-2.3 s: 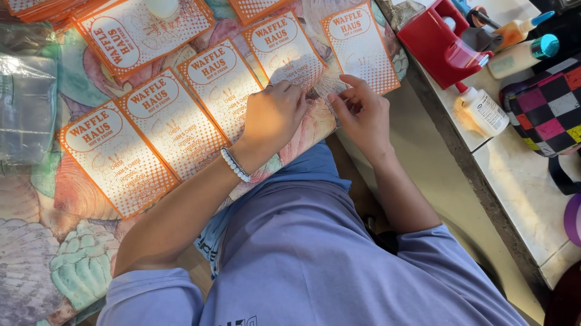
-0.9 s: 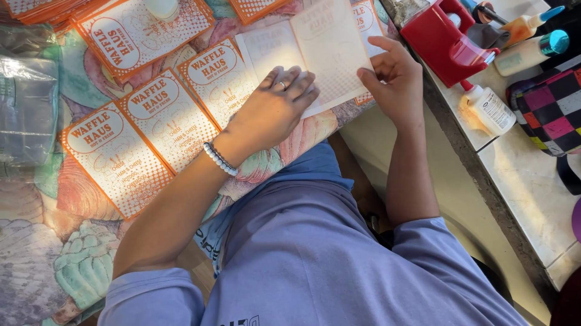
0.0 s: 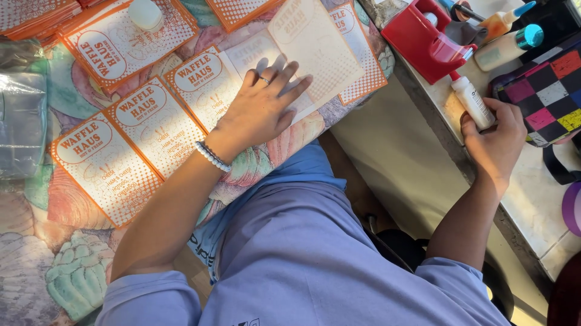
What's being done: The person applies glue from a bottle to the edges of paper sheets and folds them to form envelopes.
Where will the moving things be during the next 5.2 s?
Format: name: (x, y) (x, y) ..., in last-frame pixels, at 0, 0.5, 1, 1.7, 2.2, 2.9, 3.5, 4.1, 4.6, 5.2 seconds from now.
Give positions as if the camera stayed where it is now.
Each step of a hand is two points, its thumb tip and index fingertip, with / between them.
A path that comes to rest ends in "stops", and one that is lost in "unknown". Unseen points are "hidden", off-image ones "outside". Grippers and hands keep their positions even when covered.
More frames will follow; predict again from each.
white glue bottle with red tip: (473, 101) (534, 112) (418, 239) (371, 285) (354, 107) (326, 112) (315, 119) (350, 94) (352, 94) (355, 89)
left hand: (292, 111)/(309, 80) (280, 107)/(294, 86) (292, 109)/(307, 82) (297, 113)/(310, 94) (285, 123)/(305, 101) (274, 127)/(304, 98) (275, 126)/(305, 98) (271, 125)/(306, 100) (272, 127)/(305, 104) (288, 118)/(297, 92)
right hand: (471, 118)/(482, 100) (562, 103)/(532, 97) (363, 200)/(362, 202) (471, 294)/(472, 308) (335, 112)/(345, 106) (313, 112)/(321, 117) (304, 119)/(316, 127) (340, 89)/(349, 96) (343, 88)/(350, 96) (347, 85)/(353, 93)

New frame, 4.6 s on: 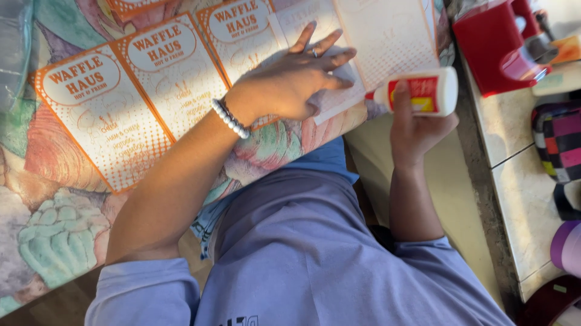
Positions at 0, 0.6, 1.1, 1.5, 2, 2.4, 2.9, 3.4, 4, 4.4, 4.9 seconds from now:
orange and white Waffle Haus paper sheet: (352, 43) (349, 37) (350, 47) (352, 47) (345, 31) (351, 49) (345, 49) stops
white glue bottle with red tip: (416, 93) (418, 90) (442, 100) (451, 105) (475, 105) (459, 103) (417, 117) (364, 113) (364, 115) (358, 117) (371, 111)
left hand: (305, 107)/(347, 90) (326, 101)/(345, 75) (345, 35)/outside (340, 35)/outside (297, 25)/outside (295, 63)/(330, 51) (314, 89)/(298, 62) (310, 117)/(298, 67) (310, 120)/(299, 67) (310, 120)/(293, 73) (311, 121)/(293, 80)
right hand: (400, 82)/(403, 93) (404, 79)/(406, 90) (431, 89)/(436, 88) (440, 98)/(443, 95) (470, 94)/(469, 95) (447, 94)/(454, 86) (402, 108)/(414, 108) (343, 111)/(350, 114) (344, 110)/(352, 114) (341, 112)/(349, 114) (353, 104)/(360, 112)

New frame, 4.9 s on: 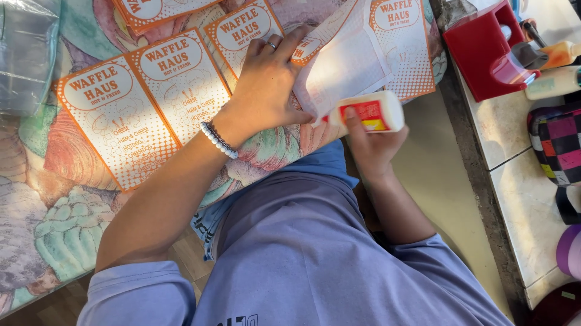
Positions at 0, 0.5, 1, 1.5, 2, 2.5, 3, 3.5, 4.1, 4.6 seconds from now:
orange and white Waffle Haus paper sheet: (340, 59) (339, 59) (340, 60) (342, 61) (340, 62) (343, 64) (341, 66) (342, 65) (348, 70) (362, 75)
white glue bottle with red tip: (368, 113) (395, 99) (415, 90) (437, 82) (447, 76) (378, 115) (402, 102) (405, 100) (494, 103) (512, 133)
left hand: (311, 124)/(293, 85) (311, 123)/(293, 89) (310, 124)/(296, 87) (310, 125)/(294, 85) (309, 125)/(293, 84) (310, 123)/(299, 79) (309, 124)/(306, 75) (309, 123)/(302, 80) (310, 124)/(338, 69) (360, 55)/(345, 44)
right hand: (351, 107)/(357, 114) (381, 91)/(389, 94) (403, 80)/(412, 81) (426, 71)/(436, 73) (436, 67)/(447, 66) (365, 109)/(375, 104) (390, 93)/(399, 93) (393, 91)/(400, 89) (495, 95)/(493, 85) (511, 114)/(535, 125)

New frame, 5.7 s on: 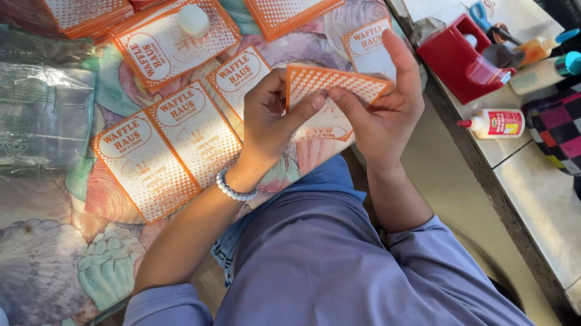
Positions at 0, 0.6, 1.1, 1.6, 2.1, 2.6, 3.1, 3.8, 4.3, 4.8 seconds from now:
orange and white Waffle Haus paper sheet: (329, 102) (333, 104) (323, 123) (332, 114) (331, 130) (334, 120) (337, 103) (327, 149) stops
left hand: (322, 95)/(310, 91) (307, 81)/(305, 75) (323, 95)/(320, 95) (300, 79)/(295, 75) (324, 111)/(318, 90) (310, 97)/(304, 81) (301, 82)/(297, 85) (291, 156)/(287, 134) (310, 204)/(301, 165) (303, 211)/(293, 171)
right hand: (334, 86)/(390, 37) (366, 74)/(407, 49) (334, 93)/(338, 92) (371, 106)/(414, 43) (360, 101)/(425, 47) (361, 109)/(373, 93) (397, 85)/(440, 44) (337, 103)/(333, 95) (304, 168)/(294, 150) (353, 113)/(341, 102)

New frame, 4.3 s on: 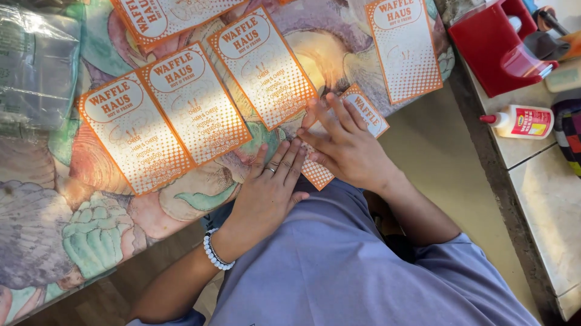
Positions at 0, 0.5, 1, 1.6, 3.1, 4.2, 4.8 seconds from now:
orange and white Waffle Haus paper sheet: (334, 138) (336, 138) (349, 139) (404, 44) (410, 46) stops
orange and white Waffle Haus paper sheet: (262, 70) (262, 70) (262, 70) (263, 66) (308, 50) (324, 53) (320, 47)
white glue bottle with red tip: (524, 121) (524, 121) (524, 121) (524, 121) (524, 121) (517, 113) (558, 153)
left hand: (311, 192)/(306, 149) (303, 198)/(297, 155) (318, 215)/(306, 166) (284, 120)/(285, 95) (326, 83)/(322, 85) (295, 99)/(305, 74) (293, 105)/(298, 73)
right hand: (309, 153)/(300, 133) (369, 98)/(356, 84) (353, 148)/(379, 119) (425, 33)/(438, 8) (359, 72)/(350, 68) (512, 125)/(524, 101) (539, 152)/(559, 136)

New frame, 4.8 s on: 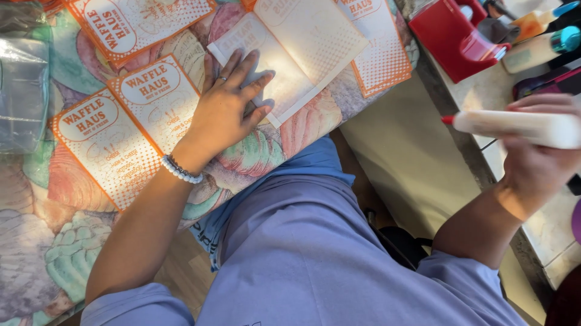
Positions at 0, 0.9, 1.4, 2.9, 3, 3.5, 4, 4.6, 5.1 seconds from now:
orange and white Waffle Haus paper sheet: (288, 49) (282, 51) (280, 52) (283, 53) (285, 54) (277, 47) (271, 55) (269, 59) (275, 56)
white glue bottle with red tip: (517, 127) (319, 100) (315, 103) (349, 80) (358, 74) (382, 97) (396, 104) (400, 97) (397, 92)
left hand: (269, 107)/(270, 76) (273, 119)/(272, 80) (275, 119)/(273, 79) (272, 120)/(272, 79) (272, 120)/(272, 79) (261, 103)/(252, 71) (274, 108)/(266, 77) (261, 106)/(270, 76) (254, 112)/(265, 78)
right hand: (501, 128)/(517, 111) (304, 100)/(321, 86) (304, 103)/(324, 87) (340, 76)/(358, 71) (352, 67)/(364, 62) (373, 91)/(377, 88) (385, 97)/(390, 97) (393, 92)/(394, 94) (391, 88)/(393, 88)

